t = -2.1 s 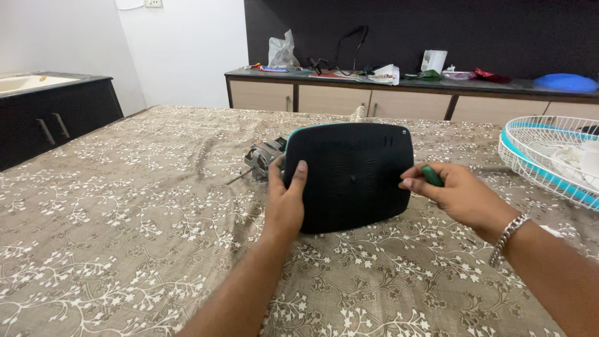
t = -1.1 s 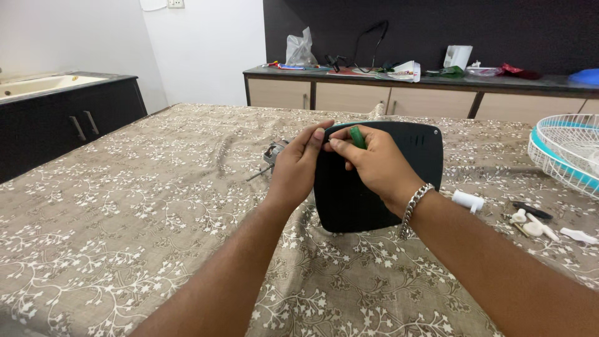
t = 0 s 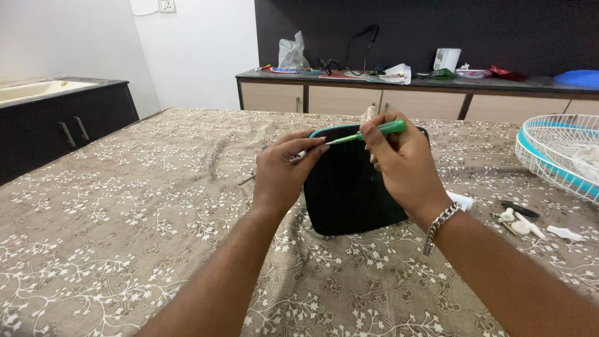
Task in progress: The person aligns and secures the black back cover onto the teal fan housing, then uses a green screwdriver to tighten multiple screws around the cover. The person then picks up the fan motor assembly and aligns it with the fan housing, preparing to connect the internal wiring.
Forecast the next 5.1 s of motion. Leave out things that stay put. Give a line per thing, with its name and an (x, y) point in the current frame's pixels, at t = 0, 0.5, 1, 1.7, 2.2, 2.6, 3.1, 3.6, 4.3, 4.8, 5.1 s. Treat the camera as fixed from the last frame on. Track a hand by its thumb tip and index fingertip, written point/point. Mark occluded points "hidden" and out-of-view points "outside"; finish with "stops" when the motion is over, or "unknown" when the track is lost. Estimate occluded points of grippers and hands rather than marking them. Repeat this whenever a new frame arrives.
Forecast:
green screwdriver: (367, 134) (357, 143) (352, 147) (348, 153) (341, 147) (328, 143) (328, 147) (323, 147) (318, 146) (331, 144) (327, 144)
small silver screw: (325, 144) hidden hidden (319, 144) (317, 142) (311, 142) hidden hidden (309, 142) hidden hidden
left hand: (324, 147)/(324, 136) (319, 147)/(317, 137) (321, 148)/(319, 137) (320, 150)/(315, 133) (318, 151)/(313, 134) (311, 148)/(310, 131) stops
right hand: (368, 127)/(367, 136) (351, 150)/(358, 132) (345, 156)/(352, 137) (342, 161)/(347, 145) (339, 159)/(336, 134) (325, 160)/(309, 144) (328, 161)/(316, 138) (322, 167)/(310, 140) (333, 161)/(309, 128) (319, 159)/(305, 146) (326, 158)/(316, 145)

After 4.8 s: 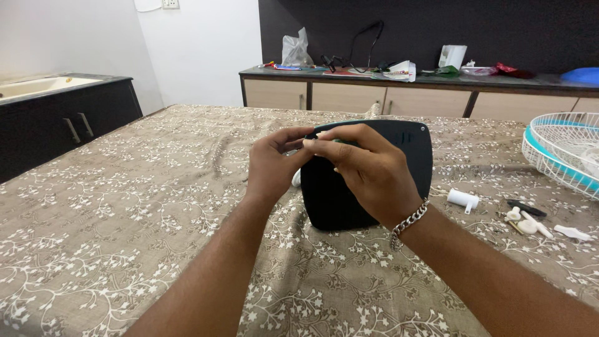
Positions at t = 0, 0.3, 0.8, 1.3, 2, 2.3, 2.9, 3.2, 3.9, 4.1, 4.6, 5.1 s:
green screwdriver: (335, 141) (332, 142) (326, 142) (320, 143) (322, 144) hidden hidden hidden (331, 148) (332, 150) (342, 157) (328, 150)
right hand: (323, 157)/(309, 143) (330, 156)/(320, 142) (330, 165)/(311, 143) (330, 173)/(314, 150) (335, 167)/(317, 154) (328, 161)/(315, 149) (325, 154)/(308, 132) (318, 154)/(307, 140) (328, 154)/(329, 141) (323, 159)/(338, 144) (340, 157)/(344, 157) (329, 152)/(337, 156)

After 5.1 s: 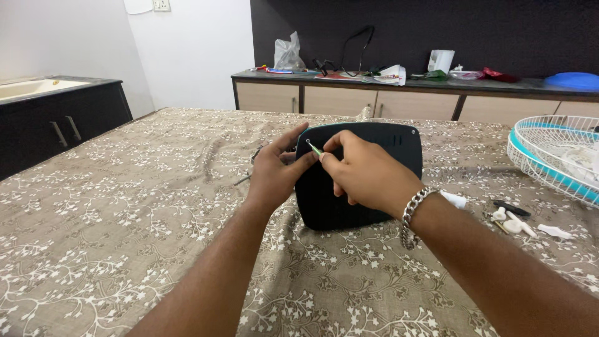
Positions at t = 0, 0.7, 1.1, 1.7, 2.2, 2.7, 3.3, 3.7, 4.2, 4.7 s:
green screwdriver: (321, 154) (335, 145) (330, 144) (317, 140) (315, 141) hidden hidden hidden hidden hidden
left hand: (313, 157)/(305, 125) (311, 148)/(310, 140) (304, 148)/(303, 142) (308, 148)/(301, 134) (310, 147)/(302, 128) (309, 148)/(302, 127) (307, 147)/(302, 131) (307, 146)/(301, 130) (305, 146)/(300, 127) (308, 149)/(305, 126)
right hand: (322, 155)/(331, 159) (325, 142)/(334, 140) (324, 150)/(332, 137) (328, 149)/(313, 105) (329, 155)/(309, 125) (320, 156)/(313, 146) (329, 161)/(301, 134) (330, 157)/(302, 139) (320, 149)/(307, 135) (309, 153)/(297, 141)

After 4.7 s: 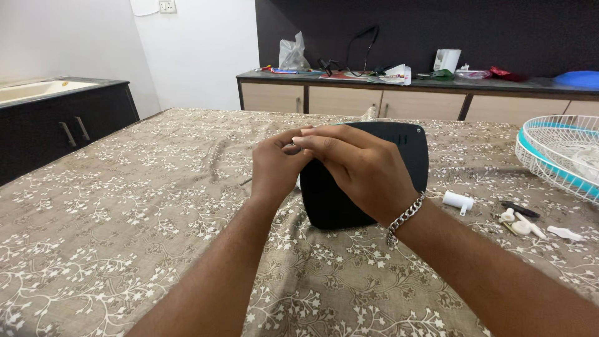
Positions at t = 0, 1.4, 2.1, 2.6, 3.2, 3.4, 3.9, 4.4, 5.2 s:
green screwdriver: hidden (330, 147) hidden hidden hidden (329, 150) (349, 132) (474, 188) (505, 236)
small silver screw: hidden hidden hidden hidden hidden hidden (316, 143) (311, 141) (301, 138)
left hand: (313, 150)/(310, 127) (318, 151)/(309, 131) (318, 149)/(311, 131) (314, 148)/(309, 132) (314, 149)/(307, 133) (316, 149)/(307, 132) (320, 147)/(312, 129) (304, 138)/(303, 132) (336, 136)/(290, 120)
right hand: (314, 154)/(302, 142) (315, 155)/(328, 141) (337, 154)/(321, 136) (324, 154)/(318, 142) (316, 155)/(318, 142) (313, 157)/(321, 142) (355, 125)/(362, 102) (468, 156)/(456, 153) (483, 249)/(490, 253)

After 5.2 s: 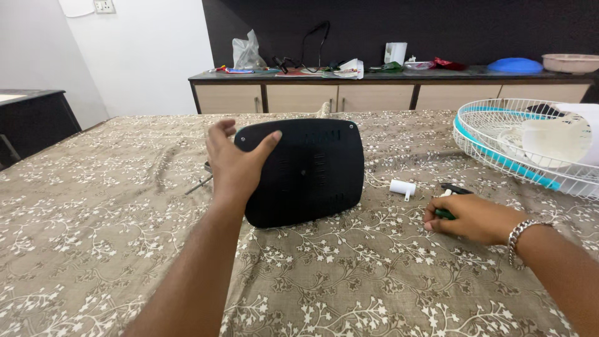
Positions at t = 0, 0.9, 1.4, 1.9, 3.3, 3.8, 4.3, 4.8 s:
fan body with black base cover: (302, 172) (305, 137) (284, 133) (293, 135) (297, 136) (295, 135) (286, 130) (286, 131)
green screwdriver: (445, 214) (424, 190) (333, 200) (325, 200) (322, 201) (325, 194) (358, 175) (364, 222)
small silver screw: (242, 139) (242, 126) (218, 152) (227, 148) (232, 145) (230, 144) (221, 150) (222, 147)
left hand: (277, 134)/(229, 121) (281, 168)/(284, 170) (269, 173)/(274, 170) (277, 175)/(279, 171) (279, 175)/(280, 171) (277, 173)/(278, 169) (286, 182)/(278, 170) (285, 183)/(277, 173)
right hand: (427, 229)/(434, 231) (405, 197)/(412, 197) (315, 199)/(307, 205) (306, 201)/(302, 205) (297, 207)/(302, 201) (294, 206)/(310, 194) (342, 177)/(338, 161) (380, 157)/(374, 181)

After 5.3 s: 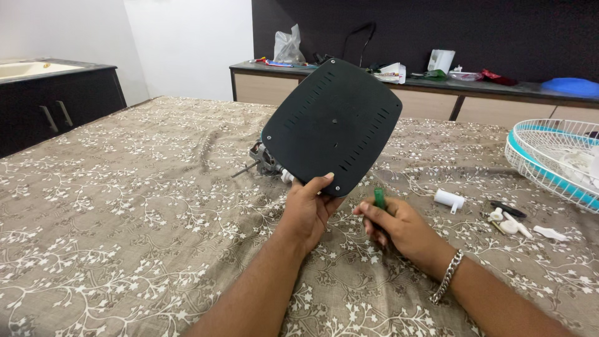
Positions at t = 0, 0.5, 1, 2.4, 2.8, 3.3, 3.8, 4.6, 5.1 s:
fan body with black base cover: (333, 124) (337, 126) (339, 126) (340, 127) stops
green screwdriver: (381, 208) (392, 176) (385, 178) (369, 177) (356, 178) (359, 180) stops
small silver screw: (269, 138) (273, 137) (275, 138) (275, 136) (276, 138) (277, 138) stops
right hand: (367, 210)/(360, 219) (385, 185)/(378, 179) (379, 182)/(377, 172) (360, 187)/(365, 157) (349, 185)/(342, 159) (351, 183)/(348, 158) (360, 182)/(358, 158) (369, 178)/(363, 159) (365, 190)/(363, 157)

